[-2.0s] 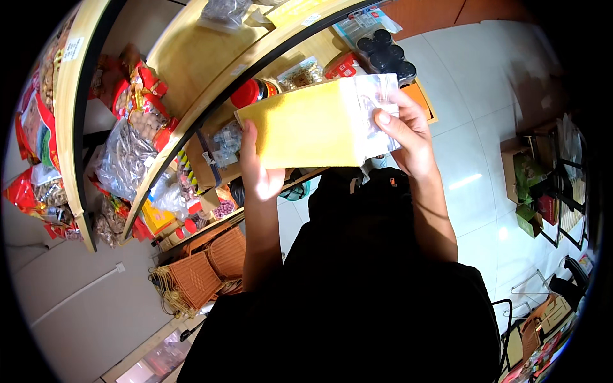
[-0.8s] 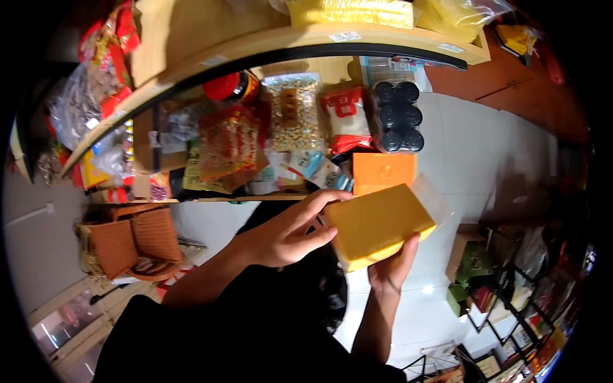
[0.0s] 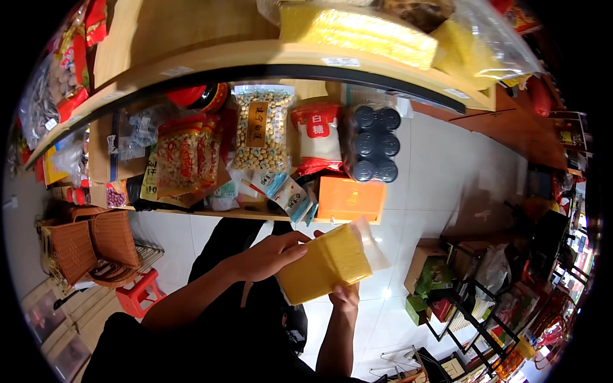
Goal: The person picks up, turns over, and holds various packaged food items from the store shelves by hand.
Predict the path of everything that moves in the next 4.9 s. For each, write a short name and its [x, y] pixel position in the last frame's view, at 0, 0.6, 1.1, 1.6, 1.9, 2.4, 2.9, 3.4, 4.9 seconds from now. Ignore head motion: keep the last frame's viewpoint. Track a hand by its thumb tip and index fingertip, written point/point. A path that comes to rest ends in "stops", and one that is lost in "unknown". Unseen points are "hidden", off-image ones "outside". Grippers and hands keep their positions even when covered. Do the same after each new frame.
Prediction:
yellow vacuum-packed millet brick: [324, 263] [342, 270] [297, 317] [283, 351] [274, 359] [278, 310] [285, 318] [274, 321] [275, 146]
left hand: [305, 248]/[308, 244] [297, 283]/[294, 247] [274, 354]/[264, 278] [199, 344]/[248, 265] [193, 358]/[238, 278] [245, 355]/[241, 301] [273, 357]/[265, 307] [260, 344]/[218, 286] [229, 183]/[185, 92]
right hand: [341, 286]/[342, 238] [354, 298]/[370, 237] [326, 340]/[347, 257] outside/[380, 318] outside/[367, 320] [329, 311]/[365, 239] [310, 319]/[274, 255] [316, 285]/[261, 261] [359, 200]/[401, 122]

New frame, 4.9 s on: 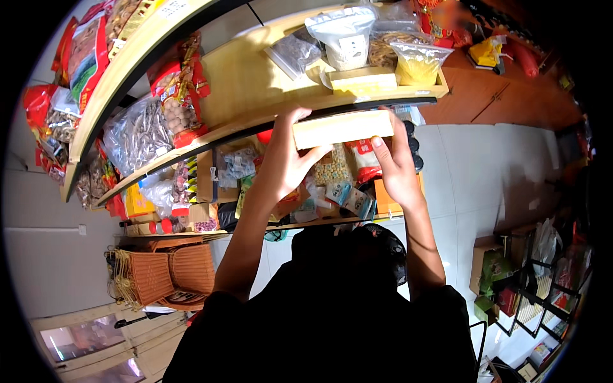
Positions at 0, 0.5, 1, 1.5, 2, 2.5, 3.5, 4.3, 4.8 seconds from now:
yellow vacuum-packed millet brick: [343, 128] [360, 65] [356, 68] [356, 68] [349, 64] stops
left hand: [327, 147]/[307, 114] [349, 76]/[318, 54] [342, 77]/[319, 55] [344, 79]/[323, 58] [342, 71]/[325, 59] [338, 70]/[317, 61] [313, 100]/[311, 68] [319, 89]/[312, 75] [315, 90]/[312, 83]
right hand: [374, 137]/[384, 111] [385, 66]/[396, 53] [377, 71]/[392, 57] [376, 73]/[393, 59] [373, 64]/[388, 49] [365, 72]/[378, 53] [375, 72]/[377, 57] stops

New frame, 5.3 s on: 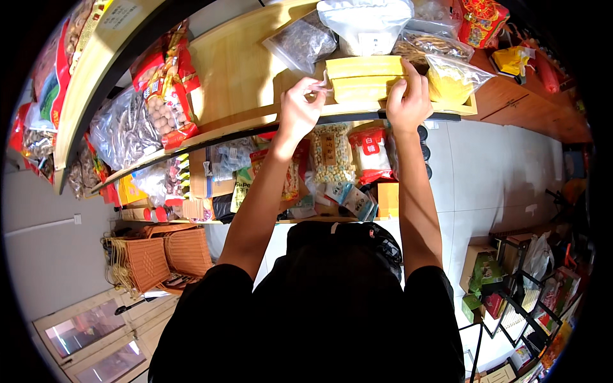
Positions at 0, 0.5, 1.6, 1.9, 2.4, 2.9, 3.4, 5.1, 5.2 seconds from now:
left hand: [323, 91]/[321, 84] [329, 96]/[324, 82] [338, 101]/[329, 74] [340, 103]/[332, 80] [339, 99]/[329, 77] [342, 99]/[327, 70] [343, 99]/[325, 67] stops

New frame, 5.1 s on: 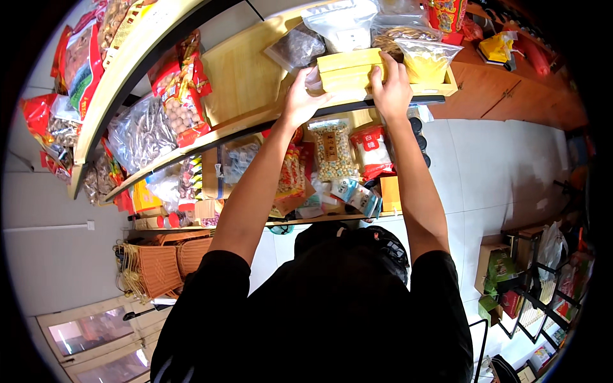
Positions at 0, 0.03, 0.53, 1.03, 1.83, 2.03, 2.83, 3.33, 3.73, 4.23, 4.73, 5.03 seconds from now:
yellow vacuum-packed millet brick: [350, 62] [349, 62] [350, 63] [350, 63] [319, 76] [297, 100] [329, 123] [340, 49] [346, 56] [348, 52] [345, 56] [342, 62]
left hand: [335, 95]/[317, 67] [335, 95]/[316, 67] [329, 96]/[315, 78] [336, 91]/[322, 77] [297, 83]/[285, 70] [263, 81]/[267, 82] [298, 104]/[298, 92] [313, 71]/[295, 42] [320, 69]/[310, 46] [323, 67]/[312, 43] [324, 71]/[314, 50] [323, 72]/[312, 54]
right hand: [376, 68]/[383, 55] [376, 67]/[383, 54] [374, 67]/[382, 55] [378, 65]/[382, 53] [353, 71]/[353, 55] [323, 92]/[327, 75] [363, 118]/[367, 101] [374, 57]/[381, 31] [375, 63]/[376, 42] [377, 61]/[376, 43] [373, 61]/[371, 42] [371, 65]/[366, 48]

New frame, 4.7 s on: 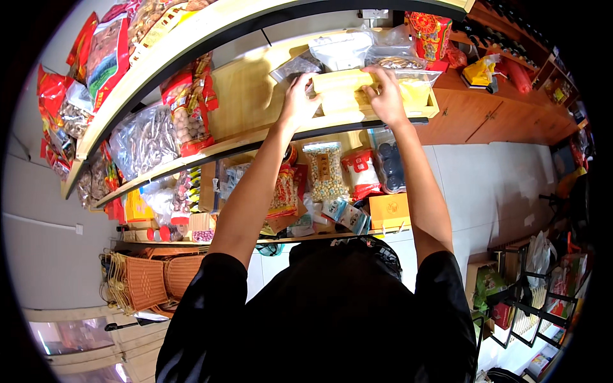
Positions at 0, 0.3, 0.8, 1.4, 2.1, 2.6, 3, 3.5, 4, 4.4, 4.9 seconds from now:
yellow vacuum-packed millet brick: [343, 81] [340, 87] [343, 88] [342, 89] [341, 87] [336, 86] [337, 87] [332, 87] stops
clear zip pouch of white barley: [341, 52] [341, 52] [341, 52] [341, 52] [341, 52] [341, 52] [341, 52] [341, 52] [341, 52] [340, 53] [315, 45]
left hand: [323, 95]/[316, 75] [322, 96]/[313, 79] [320, 106]/[309, 92] [311, 111]/[311, 98] [287, 195]/[290, 194] [272, 246]/[276, 243] [253, 228]/[257, 226] [277, 192]/[282, 187] [338, 88]/[326, 64] [350, 79]/[342, 66] [312, 35]/[313, 34]
right hand: [367, 87]/[365, 70] [364, 91]/[361, 75] [368, 95]/[369, 82] [367, 96]/[369, 82] [368, 96]/[371, 83] [382, 96]/[383, 87] [387, 95]/[388, 83] [386, 68]/[398, 55] [370, 79]/[383, 70] [357, 83]/[368, 69] [334, 59]/[347, 30]

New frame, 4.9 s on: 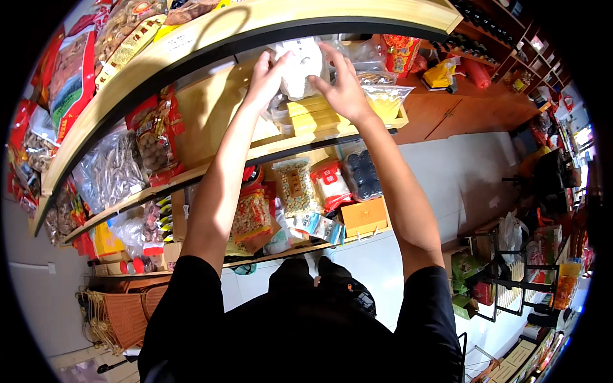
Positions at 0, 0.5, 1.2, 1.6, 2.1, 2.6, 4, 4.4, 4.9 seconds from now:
clear zip pouch of white barley: [300, 67] [273, 139] [236, 252] [209, 247] [216, 251] [247, 259] [403, 330] [380, 322] [343, 279]
left hand: [290, 54]/[288, 51] [297, 146]/[292, 115] [260, 252]/[260, 239] [236, 250]/[241, 237] [242, 239]/[257, 235] [268, 246]/[282, 246] [366, 336]/[367, 305] [349, 328]/[351, 303] [315, 292]/[322, 266]
right hand: [311, 79]/[325, 48] [308, 149]/[303, 142] [269, 257]/[273, 257] [243, 259]/[251, 254] [249, 266]/[260, 256] [273, 273]/[285, 270] [382, 319]/[382, 304] [392, 305]/[380, 284] [374, 276]/[364, 262]

